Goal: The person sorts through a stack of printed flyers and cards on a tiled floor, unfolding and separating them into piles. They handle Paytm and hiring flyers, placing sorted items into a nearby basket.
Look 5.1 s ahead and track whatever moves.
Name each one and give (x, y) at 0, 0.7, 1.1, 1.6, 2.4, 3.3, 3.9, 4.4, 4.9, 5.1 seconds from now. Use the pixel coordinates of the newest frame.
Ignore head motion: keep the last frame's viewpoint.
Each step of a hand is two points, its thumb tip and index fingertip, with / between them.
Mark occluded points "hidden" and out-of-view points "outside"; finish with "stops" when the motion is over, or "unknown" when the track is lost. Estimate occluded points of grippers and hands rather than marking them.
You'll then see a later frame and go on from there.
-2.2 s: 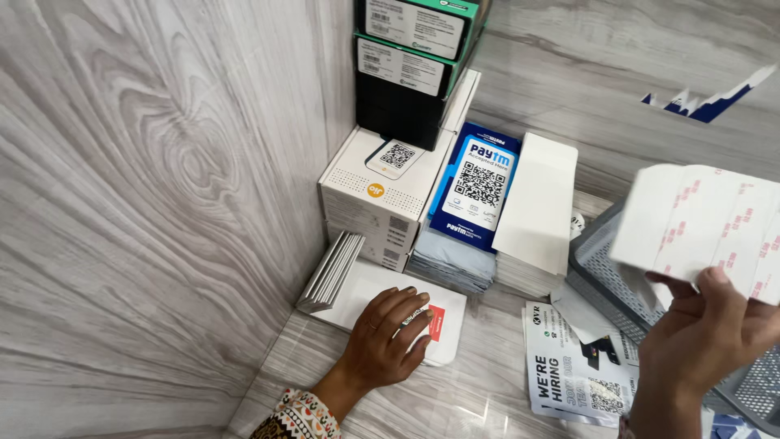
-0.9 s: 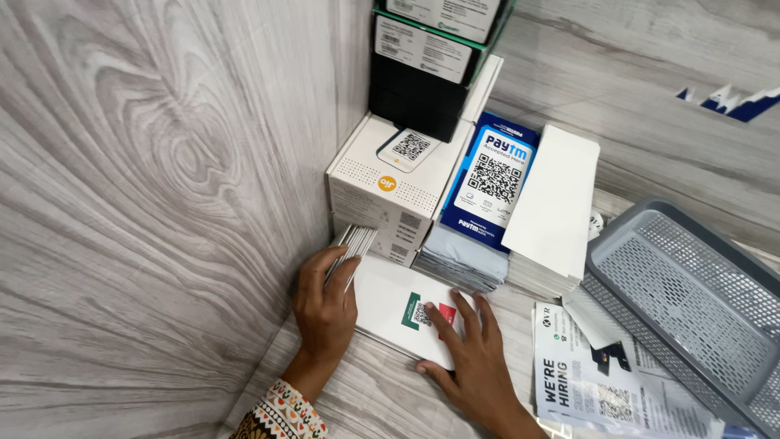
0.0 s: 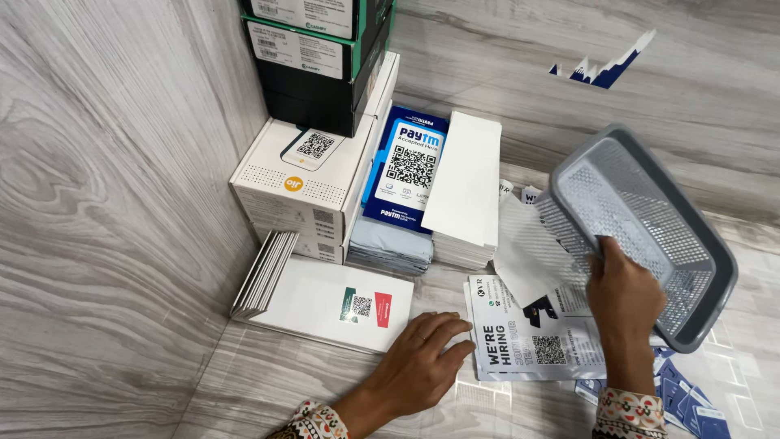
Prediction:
grey plastic basket: (640, 232) (673, 206) (698, 245) (755, 248) stops
bunch of hiring flyers: (536, 323) (536, 323) (536, 323) (545, 292) (576, 248) (572, 252) (594, 261) (589, 286) (587, 291) (589, 283)
left hand: (457, 363)/(468, 346) (449, 371)/(462, 357) (456, 375)/(462, 361) (489, 381)/(475, 329) (537, 344)/(513, 282) (531, 341)/(516, 283) (526, 326)/(510, 271) (521, 317)/(510, 273) (543, 303)/(526, 252) (536, 277)/(534, 233)
right hand: (590, 253)/(598, 245) (662, 267)/(663, 256) (687, 279)/(691, 262) (553, 263)/(599, 236) (588, 244)/(606, 236) (571, 259)/(586, 242) (592, 269)/(611, 267) (605, 309)/(601, 289) (567, 305)/(610, 266) (571, 302)/(610, 274)

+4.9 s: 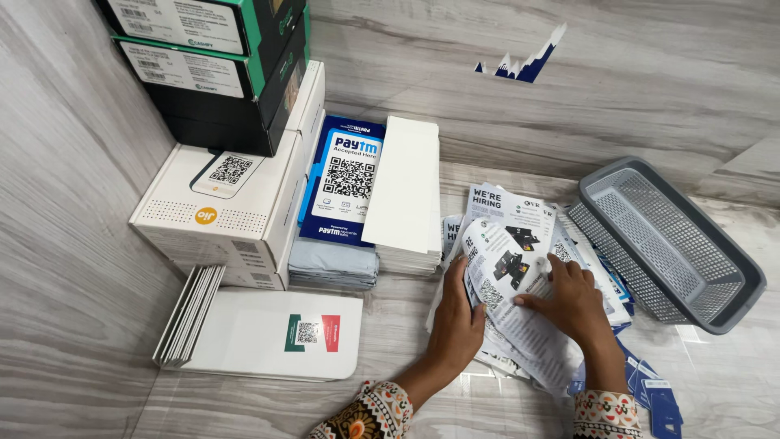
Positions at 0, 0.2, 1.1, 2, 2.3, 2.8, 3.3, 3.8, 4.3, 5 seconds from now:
bunch of hiring flyers: (518, 293) (519, 284) (541, 244) (532, 236) (576, 217) (536, 225) (567, 231) (641, 221) (680, 222) (646, 213)
left hand: (484, 305)/(462, 256) (475, 280)/(467, 236) (489, 281)/(468, 242) (495, 291)/(482, 255) (498, 280)/(464, 232) (476, 264)/(471, 242) (485, 271)/(464, 232) (507, 271)/(469, 239) (529, 257)/(502, 226) (508, 225)/(513, 211)
right hand: (512, 302)/(549, 258) (515, 299)/(550, 266) (542, 260)/(556, 256) (545, 256)/(578, 243) (578, 251)/(590, 232) (544, 264)/(554, 233) (569, 256)/(574, 246) (606, 262)/(611, 238) (630, 266)/(638, 249) (617, 258)/(628, 235)

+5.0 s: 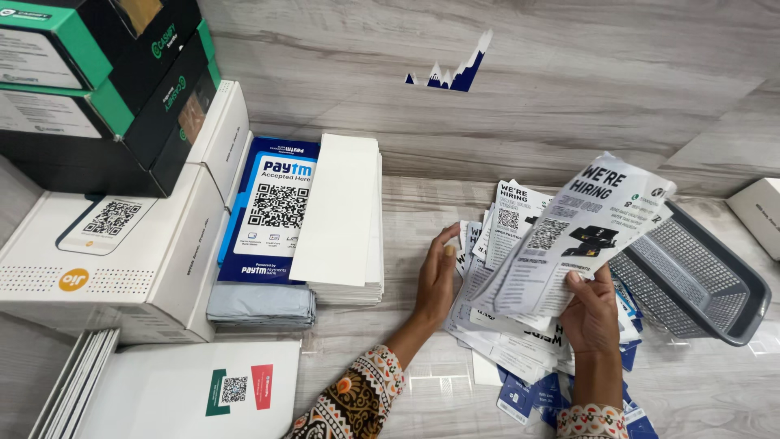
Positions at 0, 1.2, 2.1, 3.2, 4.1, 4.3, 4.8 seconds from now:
bunch of hiring flyers: (583, 238) (414, 195) (427, 205) (407, 210) (396, 211) (385, 209) (343, 219)
left hand: (452, 248)/(459, 230) (414, 249)/(402, 228) (416, 249)/(405, 224) (446, 260)/(428, 223) (440, 272)/(433, 244) (446, 265)/(444, 241) (431, 289)/(443, 270)
right hand: (568, 275)/(577, 249) (493, 259)/(501, 241) (497, 251)/(494, 233) (462, 254)/(469, 235) (458, 244)/(461, 229) (493, 239)/(516, 220) (525, 250)/(537, 235)

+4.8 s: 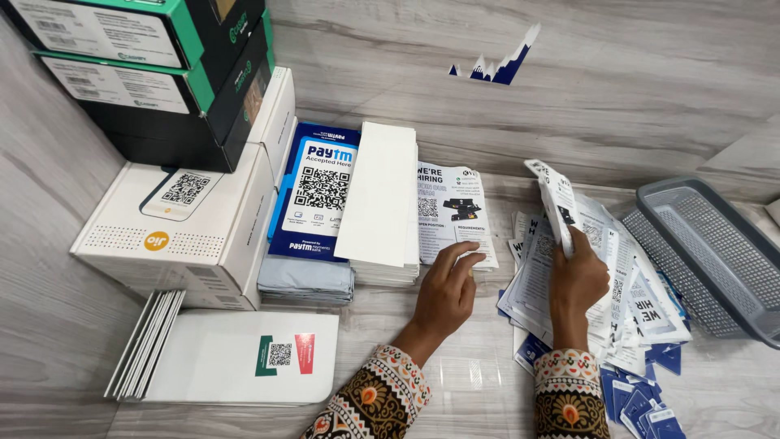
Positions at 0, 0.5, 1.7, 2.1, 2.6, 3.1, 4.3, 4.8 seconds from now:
bunch of hiring flyers: (557, 210) (461, 250) (476, 242) (500, 231) (499, 230) (506, 241) (471, 213) (445, 199)
left hand: (468, 273)/(481, 255) (463, 276)/(441, 242) (464, 280)/(455, 253) (459, 264)/(462, 250) (466, 270)/(467, 257) (468, 270)/(440, 236) (470, 271)/(446, 229) (465, 273)/(453, 232)
right hand: (560, 241)/(573, 226) (546, 262)/(520, 249) (637, 278)/(694, 277) (502, 275)/(535, 236) (521, 267)/(538, 242) (517, 274)/(526, 253) (499, 251)/(511, 229) (484, 223)/(495, 221)

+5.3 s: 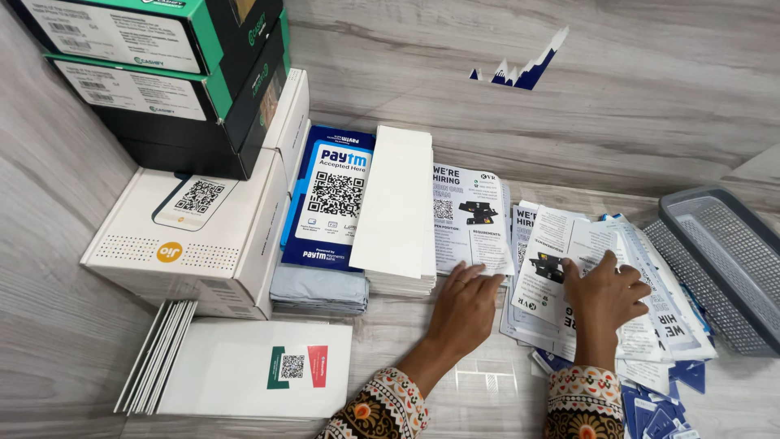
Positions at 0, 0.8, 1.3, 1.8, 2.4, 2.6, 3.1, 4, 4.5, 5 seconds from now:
bunch of hiring flyers: (536, 262) (573, 265) (551, 253) (546, 251) (529, 251) (500, 252) (547, 232) (479, 218) (468, 220) (472, 225)
single hiring flyer: (563, 268) (604, 284) (572, 266) (563, 266) (584, 274) (611, 284) (614, 287) (614, 287) (614, 287) (596, 283)
left hand: (494, 295)/(500, 276) (511, 322)/(517, 302) (494, 290)/(500, 270) (489, 289)/(491, 263) (469, 279)/(477, 254) (467, 278)/(473, 253) (476, 283)/(486, 267) (485, 294)/(477, 254) (458, 297)/(471, 256) (471, 288)/(480, 265)
right hand: (564, 263)/(606, 259) (630, 297)/(645, 283) (589, 279)/(596, 264) (585, 281)/(595, 257) (603, 292)/(615, 272) (625, 296)/(663, 286) (562, 259)/(566, 235) (498, 217)/(510, 206) (488, 217)/(509, 207) (596, 266)/(654, 268)

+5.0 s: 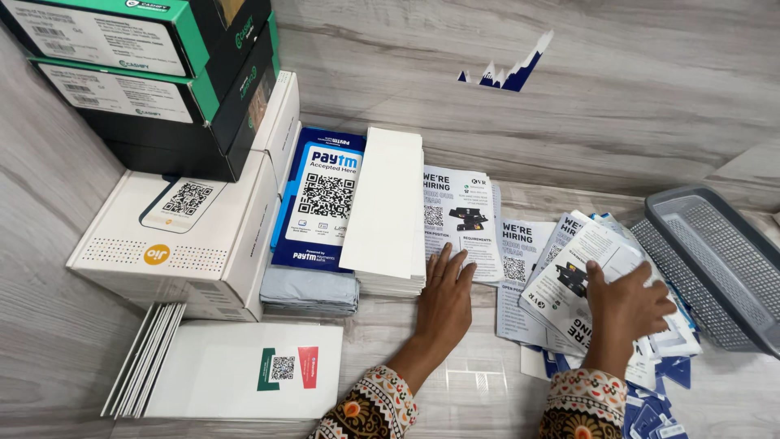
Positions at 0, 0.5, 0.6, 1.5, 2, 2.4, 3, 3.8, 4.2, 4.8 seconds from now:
single hiring flyer: (583, 283) (584, 284) (584, 283) (577, 286) (616, 249) (467, 265) (463, 264) (454, 227) (459, 231) (459, 231)
left hand: (462, 289)/(470, 266) (470, 316)/(485, 304) (471, 316)/(485, 305) (465, 307)/(477, 302) (459, 318)/(467, 297) (419, 323)/(398, 292) (420, 307)/(407, 262) (429, 322)/(433, 276) (426, 317)/(436, 276) (441, 333)/(459, 298)
right hand: (585, 267)/(641, 268) (572, 300)/(631, 294) (573, 299)/(635, 289) (583, 296)/(649, 283) (623, 268)/(710, 257) (502, 253)/(535, 220) (455, 259)/(474, 228) (463, 221)/(473, 201) (555, 270)/(603, 271) (565, 293)/(629, 290)

